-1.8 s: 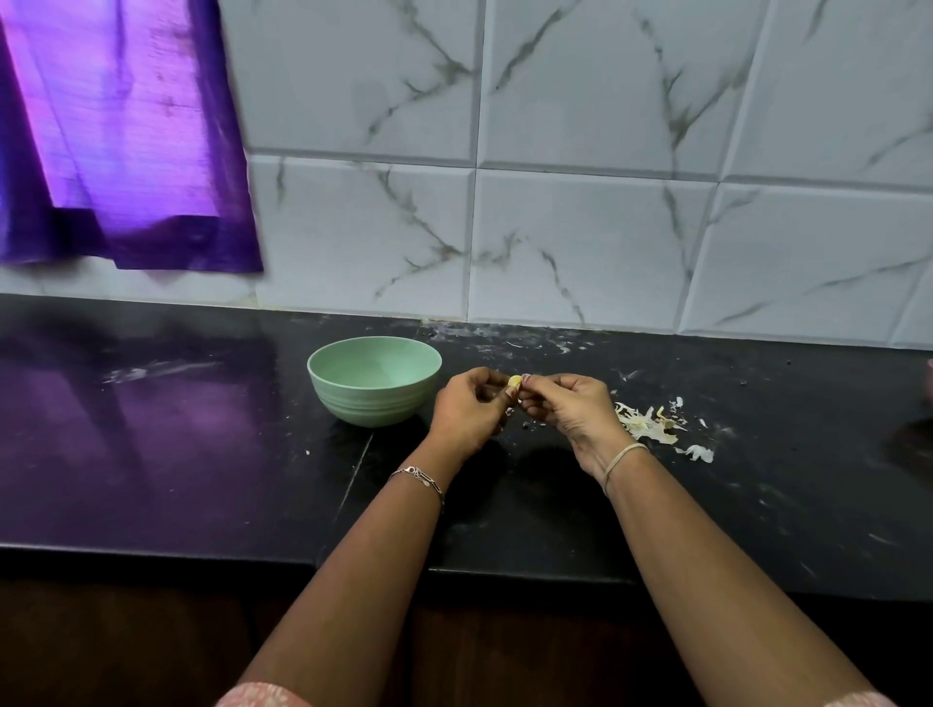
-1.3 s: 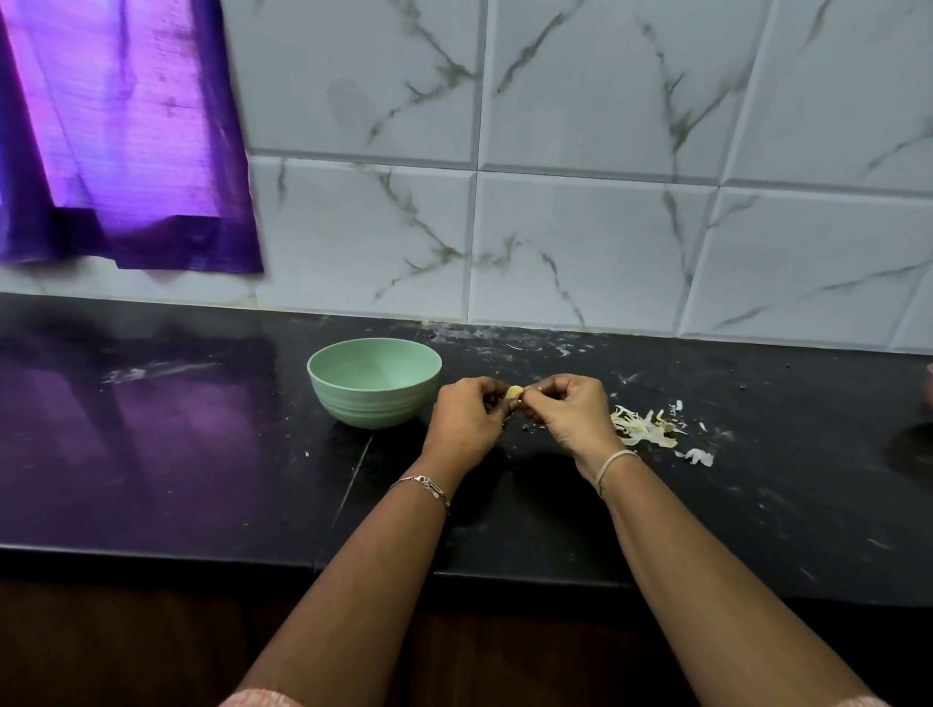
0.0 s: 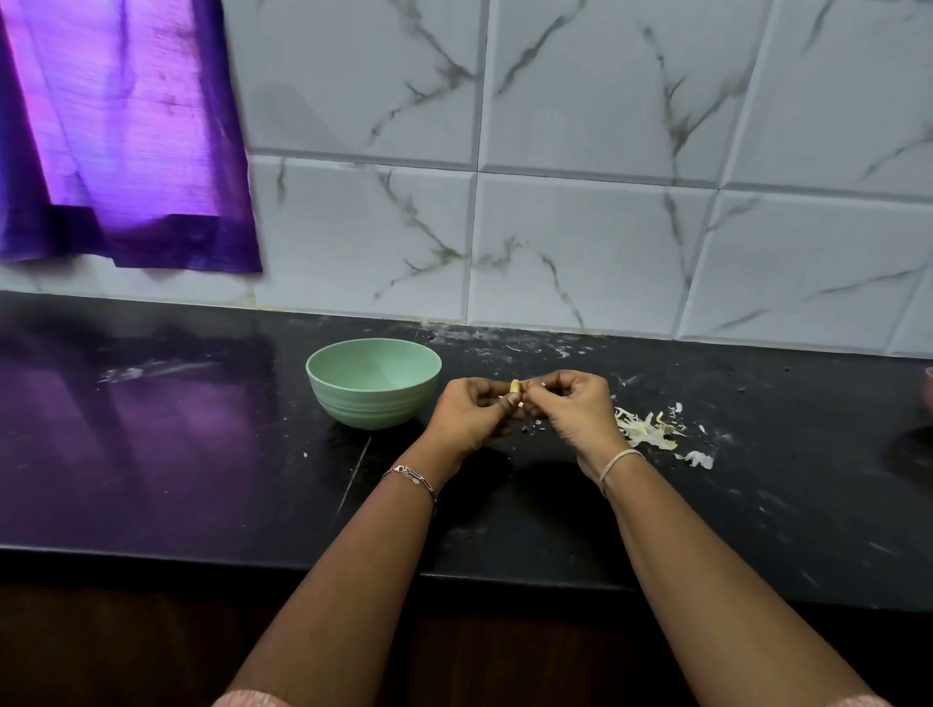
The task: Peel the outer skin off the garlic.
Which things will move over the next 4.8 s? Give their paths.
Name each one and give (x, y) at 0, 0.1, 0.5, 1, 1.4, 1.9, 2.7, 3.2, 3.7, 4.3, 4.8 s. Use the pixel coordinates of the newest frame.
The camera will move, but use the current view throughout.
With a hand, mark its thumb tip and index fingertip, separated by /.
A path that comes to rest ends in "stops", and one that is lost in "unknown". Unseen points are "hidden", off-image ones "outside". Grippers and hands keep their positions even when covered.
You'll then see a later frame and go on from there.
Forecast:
plump yellowish garlic clove: (515, 388) (512, 388) (526, 373) (531, 438) (533, 443) (531, 385) (526, 448) (525, 399) stops
left hand: (514, 399)/(519, 397) (507, 395)/(519, 391) (509, 382)/(509, 398) (478, 381)/(491, 386) (485, 386)/(493, 387) (458, 355)/(490, 388) (462, 357)/(492, 390) (496, 406)/(505, 383) (517, 383)/(515, 383) (516, 400)/(516, 385) (530, 399)/(529, 385)
right hand: (524, 388)/(523, 390) (528, 377)/(524, 381) (521, 375)/(514, 369) (530, 438)/(530, 431) (534, 446)/(539, 444) (536, 395)/(544, 399) (526, 458)/(539, 457) (522, 386)/(530, 404) (524, 381)/(519, 394) (529, 391)/(525, 395) (531, 395)/(531, 395)

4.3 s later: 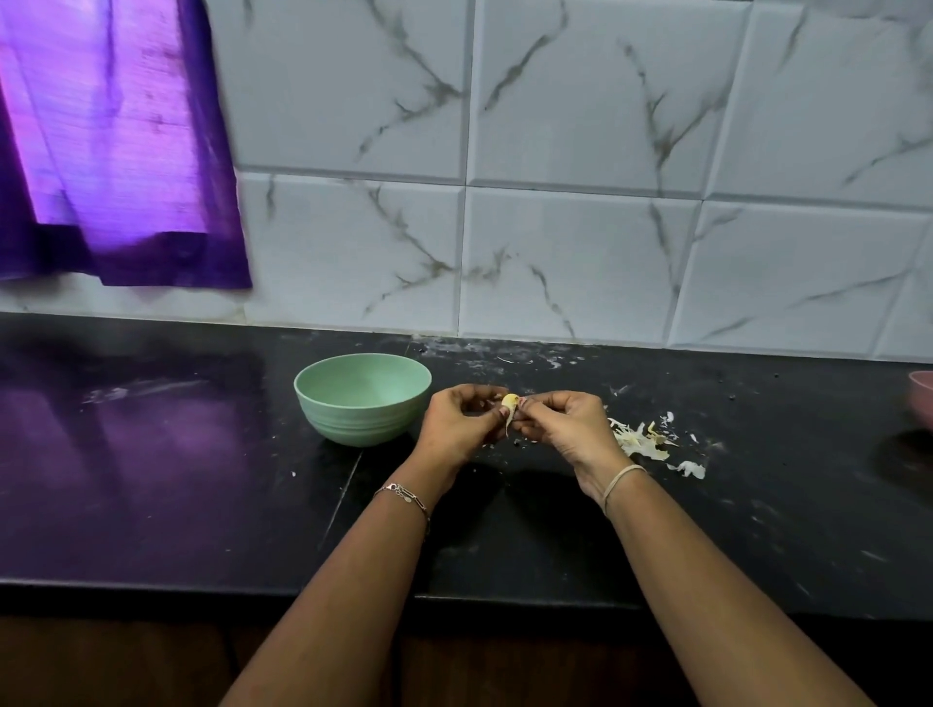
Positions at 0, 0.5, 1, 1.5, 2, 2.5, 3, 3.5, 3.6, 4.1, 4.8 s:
right hand: (520, 404)/(516, 408) (522, 409)/(522, 408) (523, 414)/(528, 416) (612, 411)/(614, 416) (572, 392)/(574, 400) (519, 410)/(517, 411) (517, 407)/(521, 409) (567, 396)/(570, 400) (588, 389)/(588, 393) (639, 401)/(623, 399) (542, 404)/(528, 397)

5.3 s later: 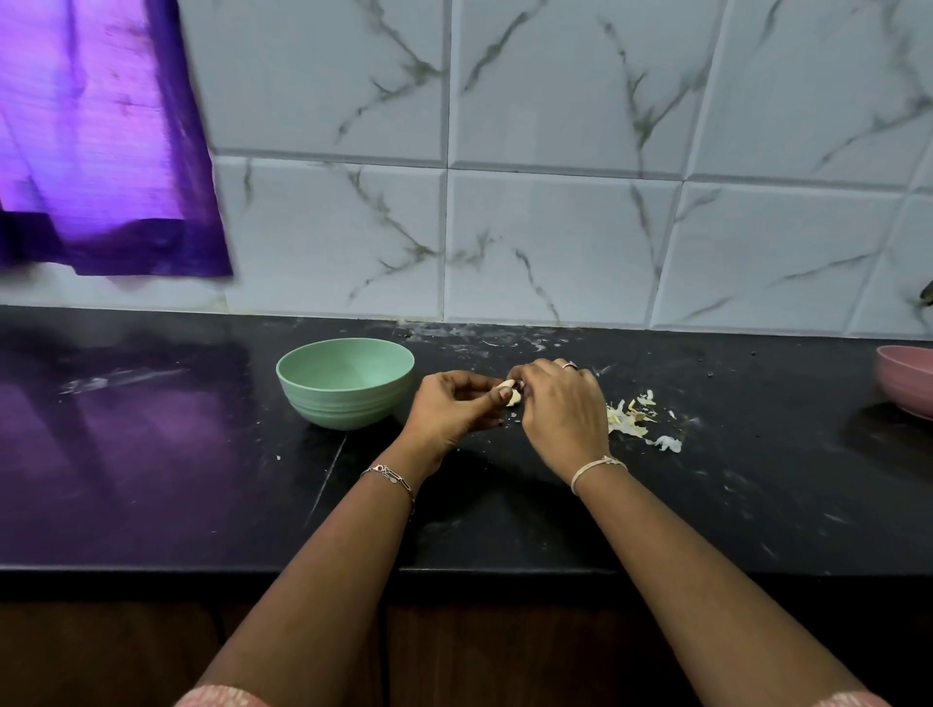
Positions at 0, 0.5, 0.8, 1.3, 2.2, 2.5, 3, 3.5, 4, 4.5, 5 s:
left hand: (511, 394)/(508, 389) (497, 384)/(505, 391) (492, 378)/(499, 380) (505, 380)/(505, 380) (499, 388)/(505, 388) (492, 383)/(499, 393) (493, 382)/(495, 379) (501, 392)/(499, 382) (489, 388)/(492, 391) (508, 387)/(517, 383) (505, 392)/(515, 379)
right hand: (533, 389)/(514, 379) (533, 392)/(514, 384) (528, 392)/(508, 383) (530, 395)/(509, 385) (502, 398)/(502, 384) (522, 400)/(503, 383) (534, 380)/(536, 389) (544, 375)/(543, 367) (519, 391)/(515, 383) (525, 371)/(539, 371) (520, 379)/(514, 388)

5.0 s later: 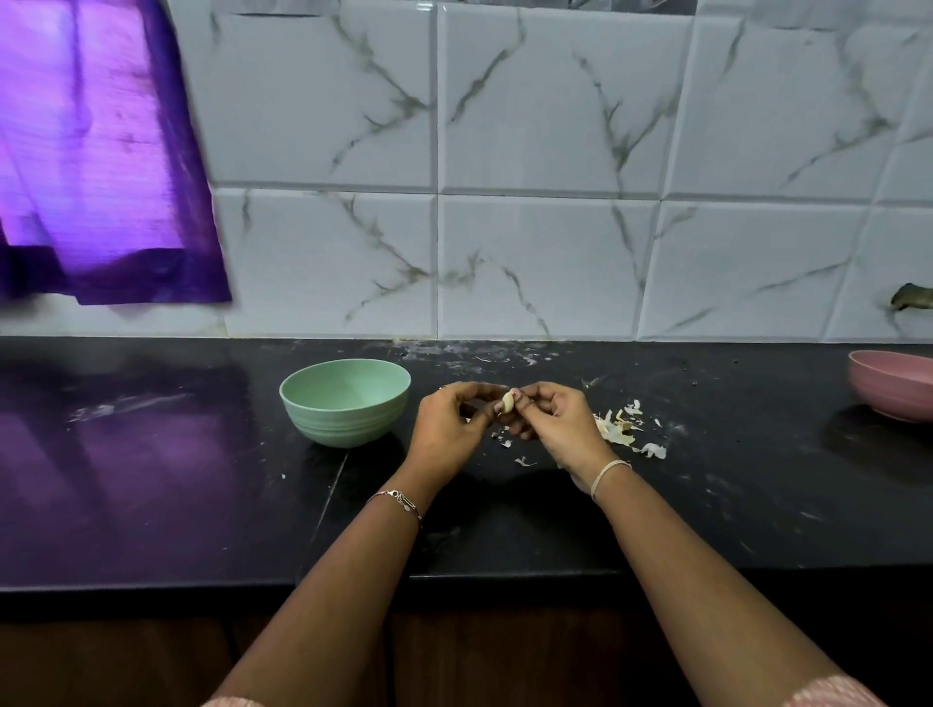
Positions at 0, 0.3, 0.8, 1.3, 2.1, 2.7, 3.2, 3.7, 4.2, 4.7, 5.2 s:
plump yellowish garlic clove: (509, 401) (469, 364) hidden hidden hidden hidden hidden hidden hidden hidden hidden
small pale garlic clove: hidden hidden hidden hidden hidden hidden hidden (489, 367) (474, 386) (453, 427) (465, 407)
left hand: (498, 407)/(507, 394) (467, 370)/(465, 367) (355, 371)/(352, 375) (459, 412)/(468, 401) (436, 390)/(445, 389) (472, 425)/(485, 409) (531, 411)/(528, 404) (490, 366)/(481, 370) (474, 387)/(465, 397) (449, 425)/(441, 419) (469, 425)/(464, 417)
right hand: (511, 394)/(506, 403) (517, 362)/(496, 387) (449, 471)/(458, 435) (524, 437)/(532, 412) (412, 489)/(399, 449) (504, 465)/(513, 428) (543, 437)/(548, 415) (501, 446)/(486, 420) (422, 459)/(434, 426) (497, 460)/(507, 425) (512, 419)/(496, 392)

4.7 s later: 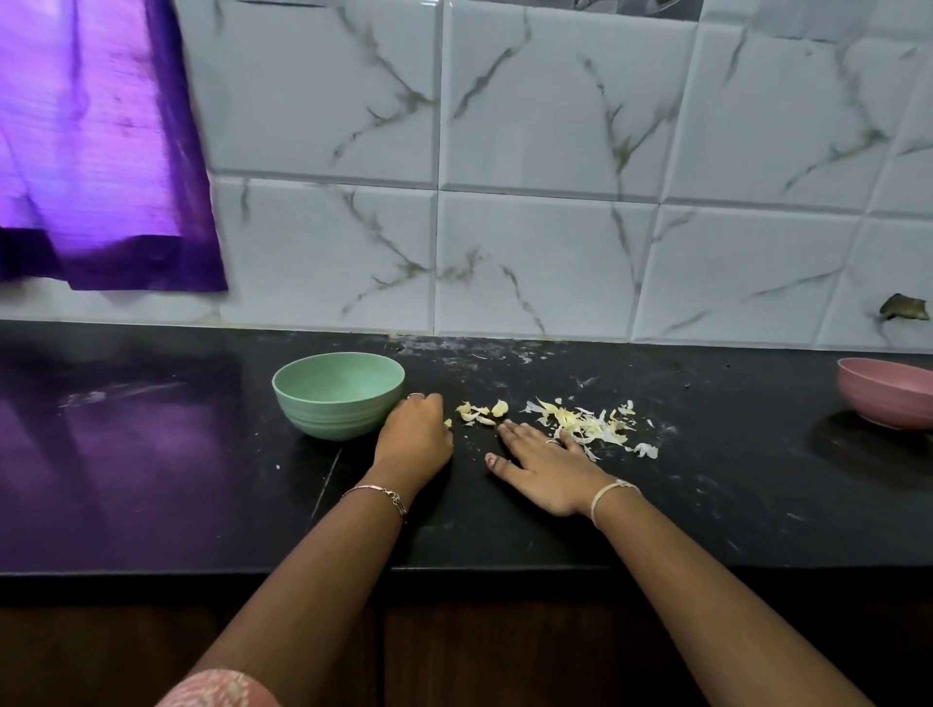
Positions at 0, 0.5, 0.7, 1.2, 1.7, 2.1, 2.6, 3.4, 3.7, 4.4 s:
small pale garlic clove: (448, 423) (460, 403) (458, 406) (479, 410) hidden hidden hidden (456, 406) stops
slender white garlic clove: hidden (483, 420) (483, 420) (490, 419) (497, 418) (506, 402) (513, 396) (481, 443) (480, 443) (482, 419)
garlic base with stalk: (500, 408) (500, 408) (499, 414) (458, 425) stops
left hand: (444, 421)/(436, 414) (463, 421)/(459, 413) (449, 418)/(444, 415) (472, 422)/(479, 408) (462, 420)/(460, 411) (470, 420)/(474, 416) (473, 423)/(486, 410) (440, 430)/(448, 415) (443, 423)/(446, 412) (439, 418)/(438, 405)
right hand: (491, 456)/(501, 421) (507, 416)/(492, 389) (496, 415)/(489, 402) (522, 414)/(486, 399) (506, 417)/(497, 406) (515, 400)/(504, 393) (510, 405)/(513, 399) (487, 445)/(483, 440) (479, 441)/(480, 437) (480, 409)/(487, 408)

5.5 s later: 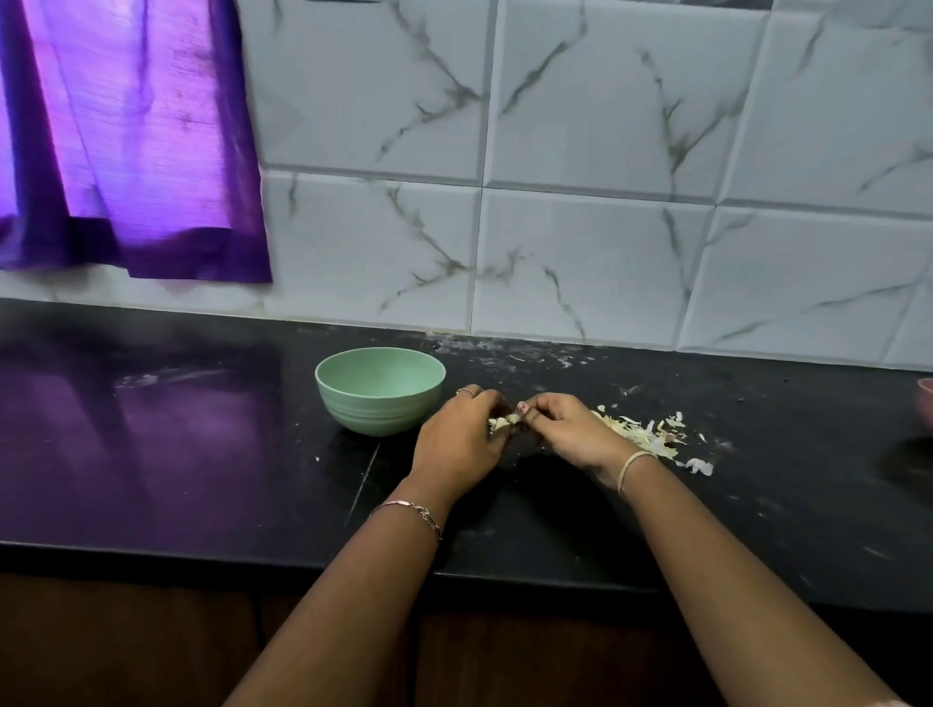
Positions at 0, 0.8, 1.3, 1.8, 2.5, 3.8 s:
slender white garlic clove: (515, 418) (511, 404) (513, 400) (519, 393) (594, 361) (523, 404)
left hand: (511, 426)/(504, 410) (506, 404)/(509, 398) (509, 403)/(500, 402) (508, 404)/(497, 404) (573, 400)/(579, 396) (515, 404)/(521, 400)
right hand: (515, 408)/(515, 423) (516, 410)/(514, 409) (521, 403)/(518, 406) (528, 396)/(526, 401) (602, 370)/(599, 373) (535, 411)/(534, 412)

